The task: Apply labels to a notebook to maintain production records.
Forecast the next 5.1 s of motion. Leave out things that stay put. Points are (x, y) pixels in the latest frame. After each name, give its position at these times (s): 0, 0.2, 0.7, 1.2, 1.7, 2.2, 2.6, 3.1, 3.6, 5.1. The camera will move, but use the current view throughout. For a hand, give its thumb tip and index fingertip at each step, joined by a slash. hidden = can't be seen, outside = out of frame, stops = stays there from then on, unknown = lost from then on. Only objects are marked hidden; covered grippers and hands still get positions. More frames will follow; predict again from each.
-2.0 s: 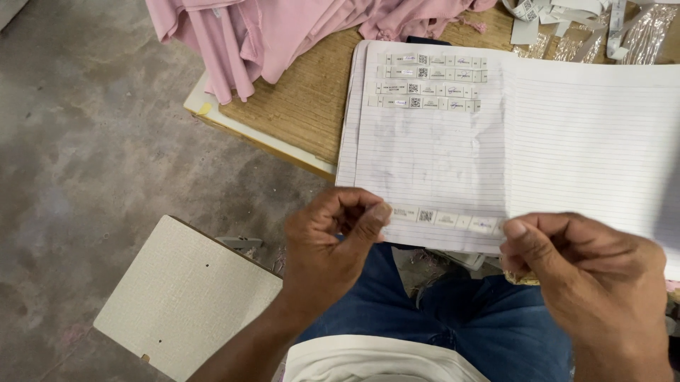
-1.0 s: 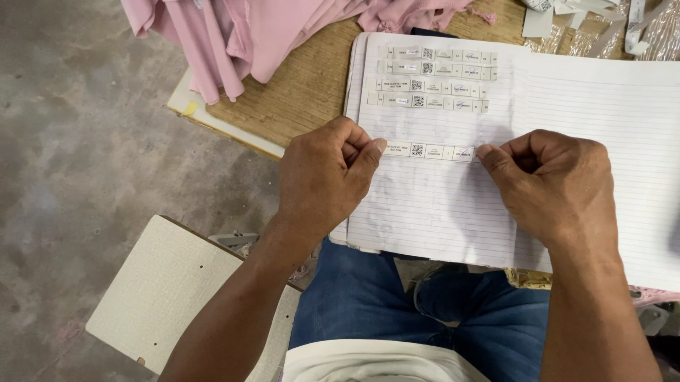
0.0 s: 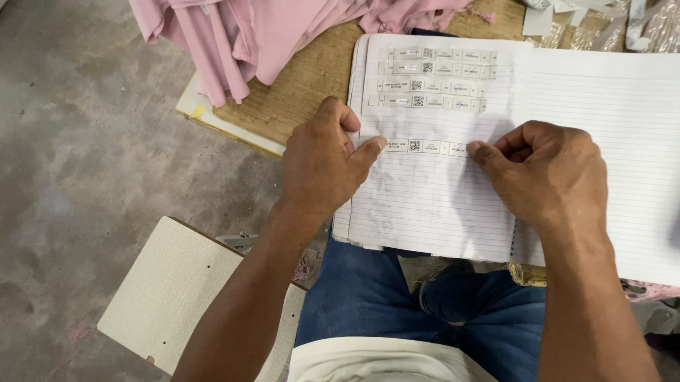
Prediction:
white QR code label strip: hidden hidden hidden hidden hidden hidden outside outside (450, 107) (465, 315)
left hand: (383, 143)/(352, 132) (383, 140)/(354, 134) (383, 130)/(380, 123) (486, 198)/(488, 158) (548, 18)/outside outside outside outside (394, 101)/(400, 79) (465, 321)/(463, 322)
right hand: (474, 143)/(495, 163) (476, 142)/(496, 163) (565, 310)/(568, 306) (472, 301)/(475, 315) (475, 287)/(486, 308) (476, 280)/(478, 291) (478, 280)/(500, 299) (482, 288)/(479, 294) (484, 305)/(482, 305) (518, 317)/(500, 325)

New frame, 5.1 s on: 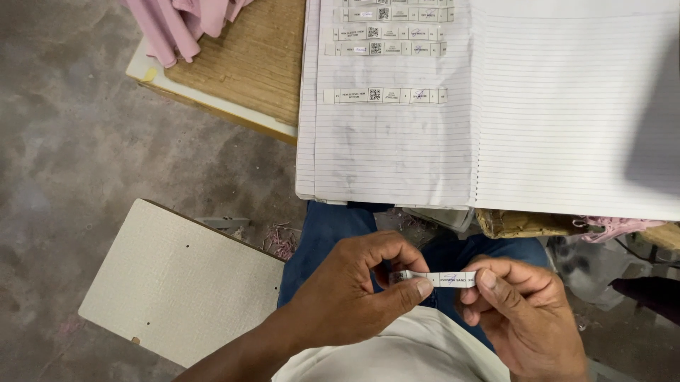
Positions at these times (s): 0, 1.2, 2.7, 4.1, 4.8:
white QR code label strip: (430, 278) (423, 252) (447, 256) (452, 280) (435, 237)
left hand: (426, 282)/(426, 284) (403, 236)/(393, 227) (433, 263)/(431, 267) (454, 326)/(447, 281) (444, 219)/(462, 227)
right hand: (484, 277)/(467, 286) (477, 279)/(463, 281) (478, 252)/(466, 251) (480, 249)/(478, 255) (471, 279)/(452, 239)

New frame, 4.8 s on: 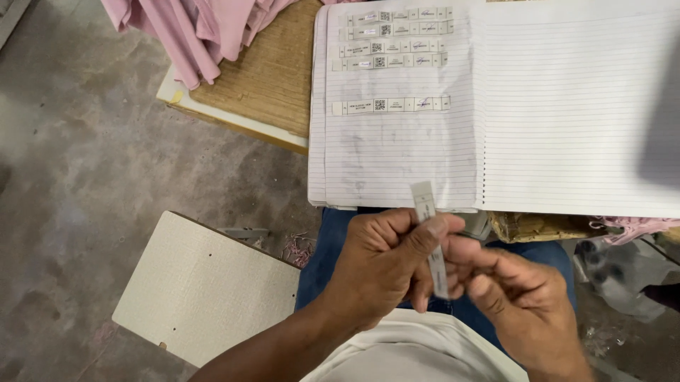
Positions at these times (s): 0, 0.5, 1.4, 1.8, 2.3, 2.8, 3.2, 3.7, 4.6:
white QR code label strip: (433, 242) (426, 237) (438, 243) (442, 243) (440, 242) (417, 234) (396, 178) stops
left hand: (440, 224)/(460, 232) (423, 213)/(446, 217) (397, 226)/(416, 222) (398, 228)/(418, 224) (396, 229)/(415, 225) (354, 228)/(359, 231) (342, 177)/(340, 185) (347, 173)/(340, 186) (348, 177)/(337, 195)
right hand: (473, 283)/(454, 245) (452, 288)/(446, 279) (504, 267)/(491, 263) (507, 262)/(499, 261) (506, 260)/(498, 256) (484, 238)/(489, 237) (456, 180)/(467, 185) (451, 181)/(462, 189) (453, 183)/(465, 199)

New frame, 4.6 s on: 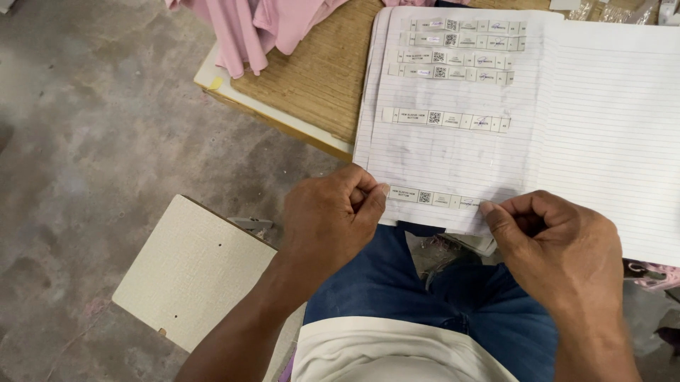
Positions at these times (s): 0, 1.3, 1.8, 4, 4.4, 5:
white QR code label strip: hidden hidden hidden hidden outside (539, 261)
left hand: (383, 187)/(369, 205) (369, 174)/(340, 156) (377, 187)/(343, 156) outside (640, 38)/(604, 79) (518, 288)/(480, 313)
right hand: (489, 207)/(498, 224) (563, 228)/(576, 236) (489, 201)/(529, 173) (516, 266)/(514, 265) (610, 299)/(619, 275) (533, 280)/(547, 224)

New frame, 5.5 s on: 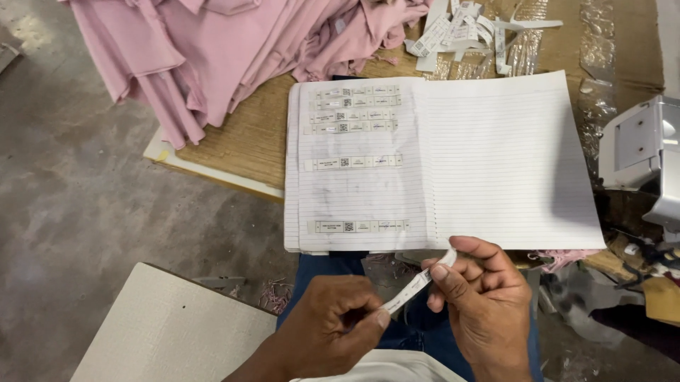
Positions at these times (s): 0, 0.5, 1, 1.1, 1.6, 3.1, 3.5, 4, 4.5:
white QR code label strip: (416, 284) (413, 282) (410, 271) (402, 290) (403, 292) (389, 266) (396, 260) (391, 254) (363, 184)
left hand: (385, 312)/(371, 329) (372, 305)/(362, 326) (375, 302)/(370, 301) (396, 320)/(389, 272) (399, 266)/(382, 279) (362, 257)/(360, 261) (358, 257)/(359, 264) (349, 251)/(351, 261) (315, 186)/(315, 199)
right hand: (439, 269)/(451, 241) (440, 268)/(461, 238) (444, 270)/(464, 240) (433, 283)/(447, 249) (433, 287)/(426, 262) (442, 289)/(435, 288) (458, 258)/(455, 270) (452, 248)/(451, 256) (417, 181)/(422, 187)

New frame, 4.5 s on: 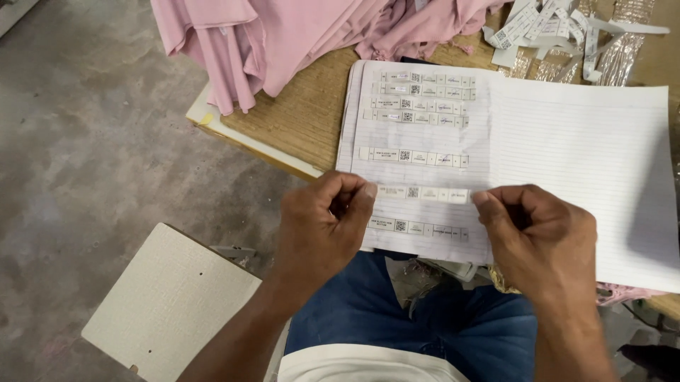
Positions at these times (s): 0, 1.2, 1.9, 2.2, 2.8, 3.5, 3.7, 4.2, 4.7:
white QR code label strip: (423, 193) (415, 178) (424, 170) stops
white QR code label strip: hidden hidden hidden hidden hidden outside outside (503, 301) (508, 312)
left hand: (373, 189)/(369, 203) (372, 173)/(351, 168) (365, 146)/(339, 128) (409, 153)/(376, 116) (538, 41)/(537, 9) outside outside (498, 348)/(486, 321) (479, 356)/(465, 268)
right hand: (480, 197)/(483, 204) (459, 180)/(474, 196) (526, 325)/(526, 330) (470, 316)/(479, 337) (465, 297)/(462, 303) (467, 290)/(462, 293) (474, 293)/(468, 297) (497, 323)/(468, 293) (497, 305)/(490, 288)

